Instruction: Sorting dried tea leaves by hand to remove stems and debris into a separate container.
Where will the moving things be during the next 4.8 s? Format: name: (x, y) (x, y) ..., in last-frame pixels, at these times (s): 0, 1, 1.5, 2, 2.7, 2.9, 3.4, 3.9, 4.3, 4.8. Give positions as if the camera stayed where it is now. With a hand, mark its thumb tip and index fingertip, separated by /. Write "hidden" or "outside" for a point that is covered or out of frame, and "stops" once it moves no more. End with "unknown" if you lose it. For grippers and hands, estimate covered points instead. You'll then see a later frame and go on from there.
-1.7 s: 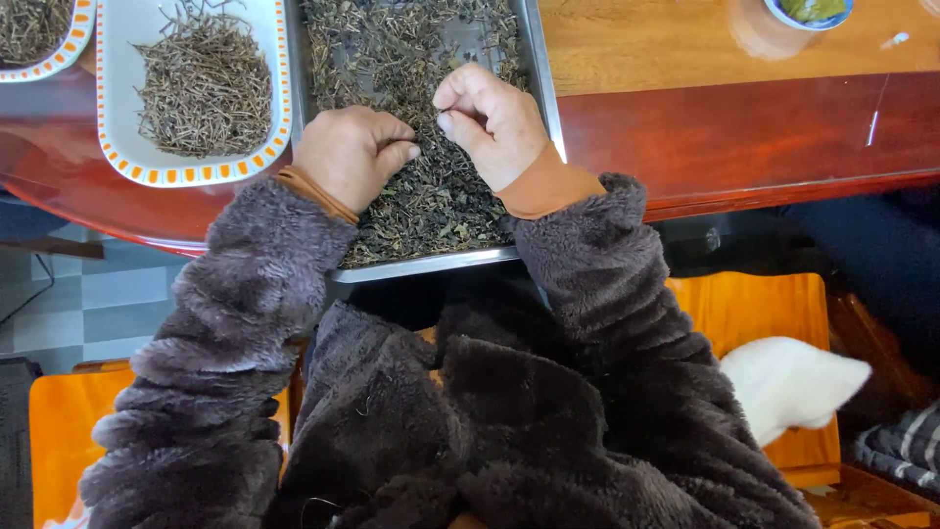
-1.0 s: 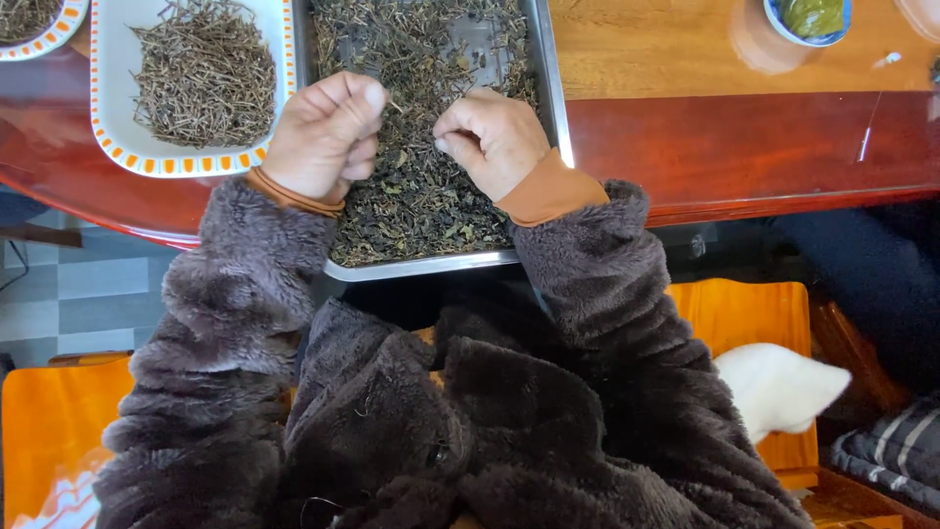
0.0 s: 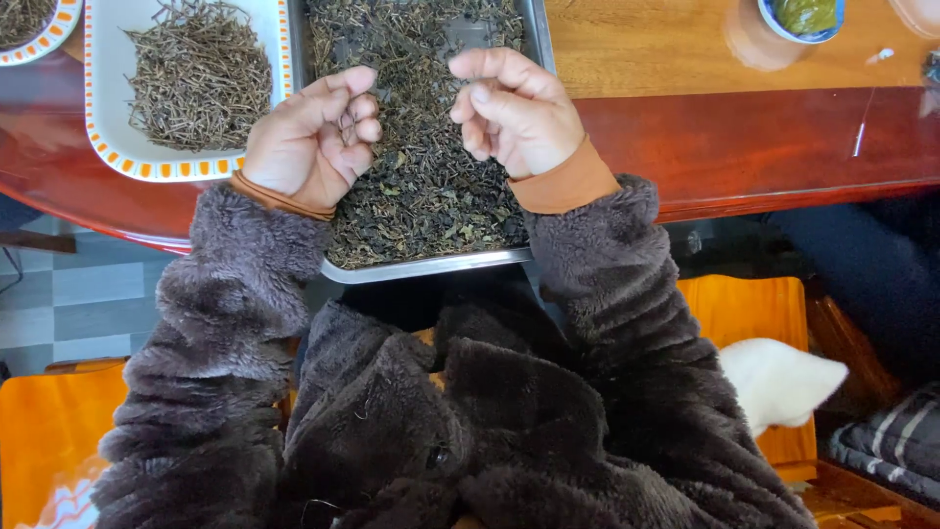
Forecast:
left hand: (346, 95)/(371, 74) (421, 142)/(418, 129) (412, 138)/(410, 144) (409, 129)/(410, 134) (366, 115)/(363, 120) (373, 110)/(358, 121) (363, 113)/(378, 97) (424, 150)/(426, 142) (421, 150)/(418, 152) (412, 149)/(412, 152)
right hand: (473, 93)/(459, 67) (447, 120)/(447, 127) (466, 93)/(465, 92) (452, 121)/(433, 120) (419, 153)/(432, 149) (429, 145)/(435, 155) (436, 119)/(439, 136) (468, 117)/(456, 124) (465, 88)/(474, 121) (454, 138)/(434, 136)

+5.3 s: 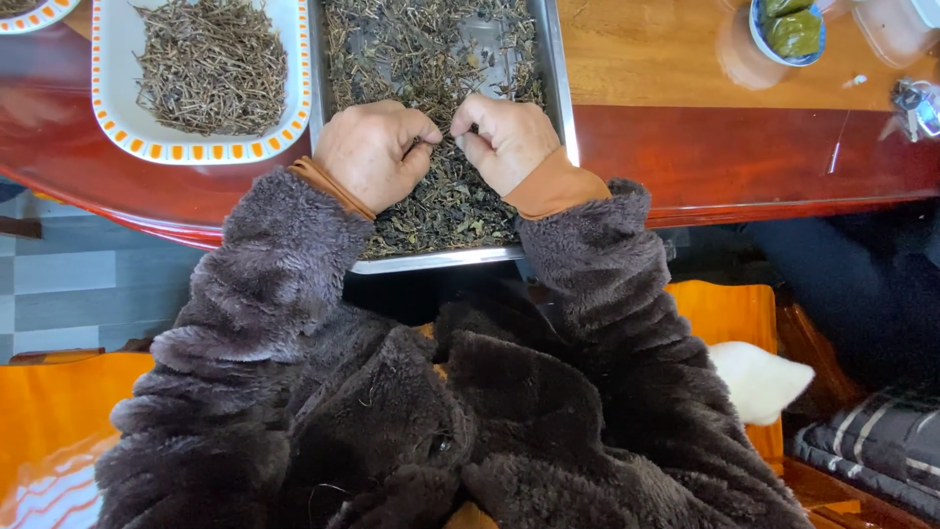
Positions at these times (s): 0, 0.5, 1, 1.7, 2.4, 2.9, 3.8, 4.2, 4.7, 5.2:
small bunch of tea stems: hidden hidden hidden (506, 117) hidden hidden (508, 94) hidden hidden hidden
left hand: (427, 144)/(434, 141) (440, 160)/(448, 156) (438, 132)/(438, 133) (382, 79)/(369, 68) (401, 71)/(403, 77) (427, 96)/(428, 93) (409, 67)/(401, 83) (391, 54)/(386, 75) (398, 58)/(391, 75) (390, 47)/(387, 64)
right hand: (464, 135)/(456, 132) (469, 132)/(456, 131) (465, 137)/(458, 140) (519, 59)/(498, 94) (443, 134)/(447, 140) (469, 88)/(473, 117) (493, 64)/(482, 59) (452, 143)/(450, 137) (452, 125)/(451, 127) (475, 90)/(475, 104)

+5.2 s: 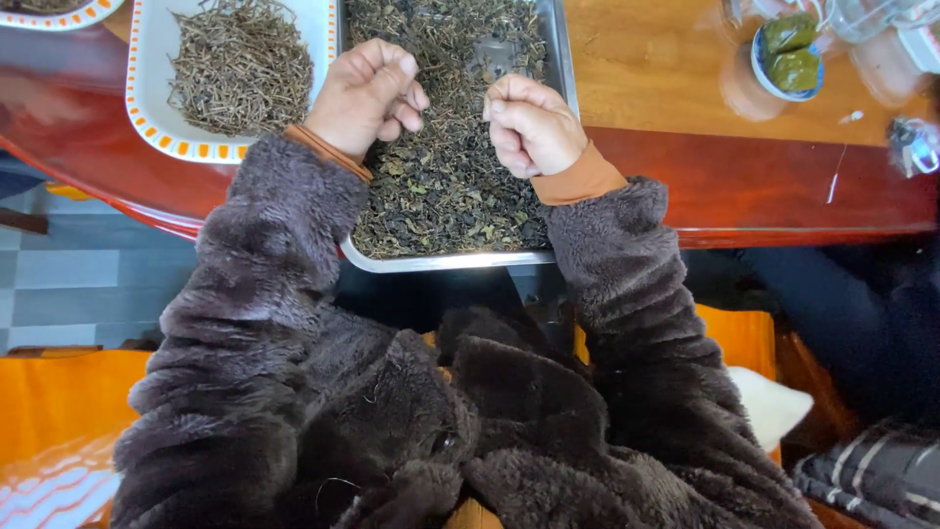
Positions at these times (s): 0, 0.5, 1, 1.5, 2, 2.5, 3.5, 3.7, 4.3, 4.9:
small bunch of tea stems: hidden (521, 123) hidden hidden hidden hidden (509, 144) (511, 141) hidden hidden
left hand: (415, 60)/(411, 76) (435, 85)/(451, 97) (460, 121)/(459, 125) (447, 116)/(446, 125) (447, 112)/(444, 122) (446, 105)/(443, 111) (450, 201)/(435, 189) (450, 178)/(444, 180) (454, 140)/(454, 136) (453, 140)/(458, 140)
right hand: (492, 104)/(493, 117) (511, 100)/(512, 95) (498, 94)/(508, 113) (461, 160)/(456, 154) (460, 160)/(457, 158) (466, 142)/(468, 146) (485, 119)/(494, 116) (492, 117)/(482, 99) (485, 108)/(491, 113) (464, 131)/(469, 130)

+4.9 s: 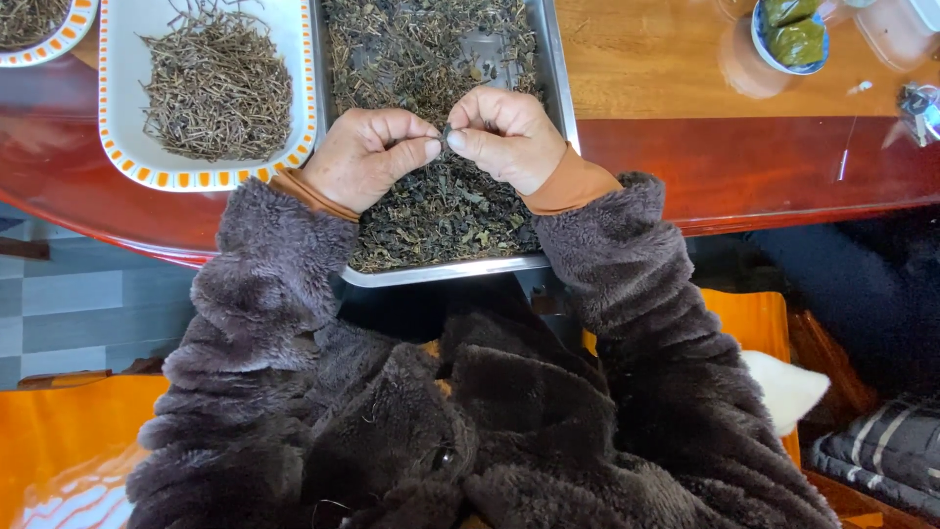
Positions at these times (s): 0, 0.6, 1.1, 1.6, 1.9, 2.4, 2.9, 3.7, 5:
left hand: (439, 147)/(444, 146) (435, 138)/(441, 150) (430, 132)/(443, 138) (425, 130)/(439, 136) (435, 145)/(430, 143) (438, 159)/(427, 151) (421, 130)/(439, 138) (433, 143)/(434, 139) (438, 146)/(440, 149)
right hand: (449, 137)/(455, 135) (444, 138)/(448, 133) (466, 112)/(474, 119) (476, 122)/(485, 117) (477, 131)/(488, 116) (456, 138)/(445, 130) (446, 140)/(450, 139) (484, 97)/(479, 90) (319, 32)/(288, 18)

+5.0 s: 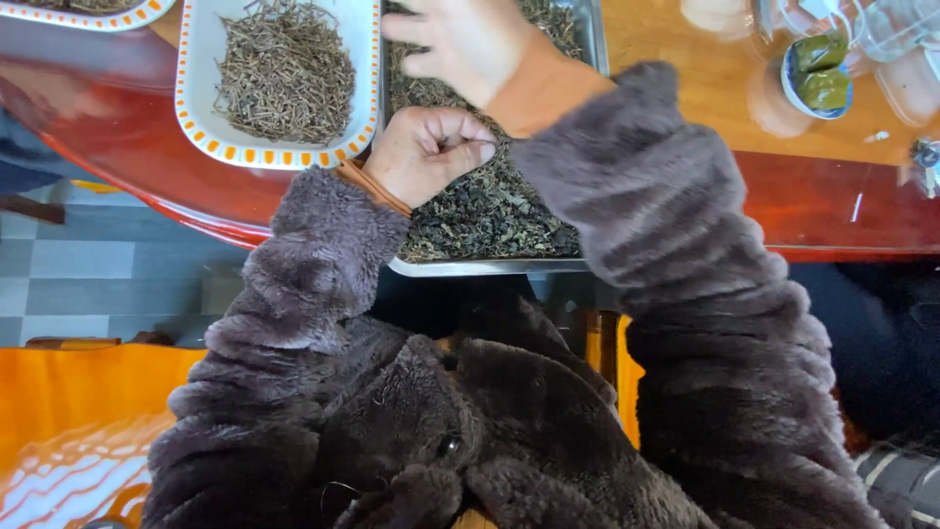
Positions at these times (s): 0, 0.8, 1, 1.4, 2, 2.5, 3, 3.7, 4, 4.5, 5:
dried green tea leaf with stem: hidden hidden hidden hidden hidden (548, 172) (549, 176) (556, 207) (555, 208) (559, 208) (566, 191)
left hand: (492, 147)/(494, 151) (308, 43)/(316, 20) (416, 66)/(427, 57) (470, 138)/(471, 118) (472, 150)/(466, 129) (472, 154)/(465, 131) (472, 157)/(467, 136) (475, 191)/(472, 166) (466, 189)/(467, 166) (477, 182)/(473, 164) (474, 167)/(475, 167)
right hand: (406, 30)/(377, 15) (513, 147)/(518, 151) (512, 164)/(526, 166) (514, 168)/(525, 170) (534, 157)/(529, 164) (555, 159)/(555, 162) (565, 165)/(565, 168) (572, 199)/(573, 197) (568, 201)/(572, 198) (574, 200)/(576, 210) (578, 179)/(585, 186)

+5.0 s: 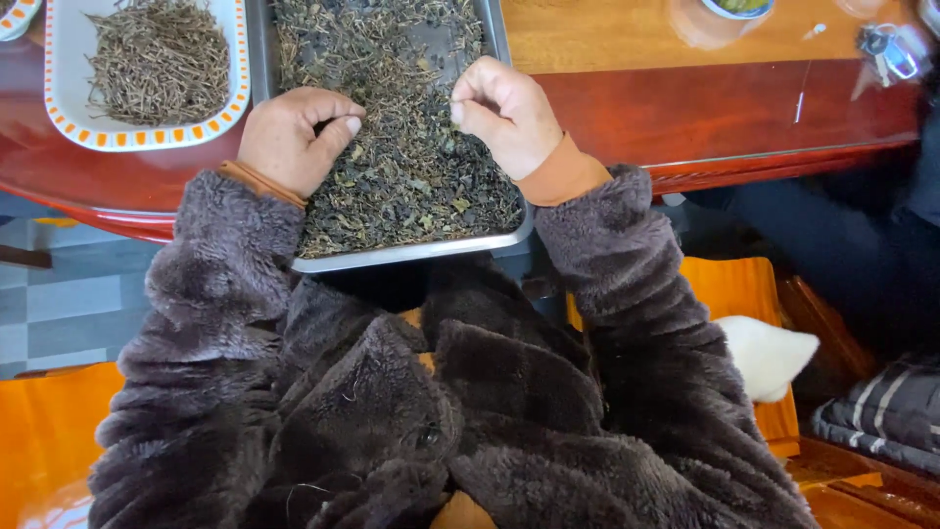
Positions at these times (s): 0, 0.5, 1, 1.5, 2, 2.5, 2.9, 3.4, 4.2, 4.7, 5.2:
dried green tea leaf with stem: (445, 121) (388, 135) hidden hidden hidden hidden hidden hidden hidden hidden hidden
left hand: (356, 116)/(360, 117) (385, 140)/(387, 110) (332, 92)/(329, 101) (193, 59)/(183, 26) (351, 132)/(345, 110) (372, 144)/(370, 150) (348, 112)/(347, 110) (345, 129)/(347, 133) (352, 111)/(356, 119) (340, 98)/(344, 101) (343, 102)/(346, 107)
right hand: (453, 106)/(463, 113) (396, 121)/(392, 130) (392, 110)/(388, 106) (383, 139)/(382, 137) (395, 142)/(398, 141) (405, 108)/(407, 114) (395, 126)/(393, 124) (403, 114)/(399, 101) (381, 81)/(373, 93) (379, 133)/(380, 133) (389, 159)/(388, 158)

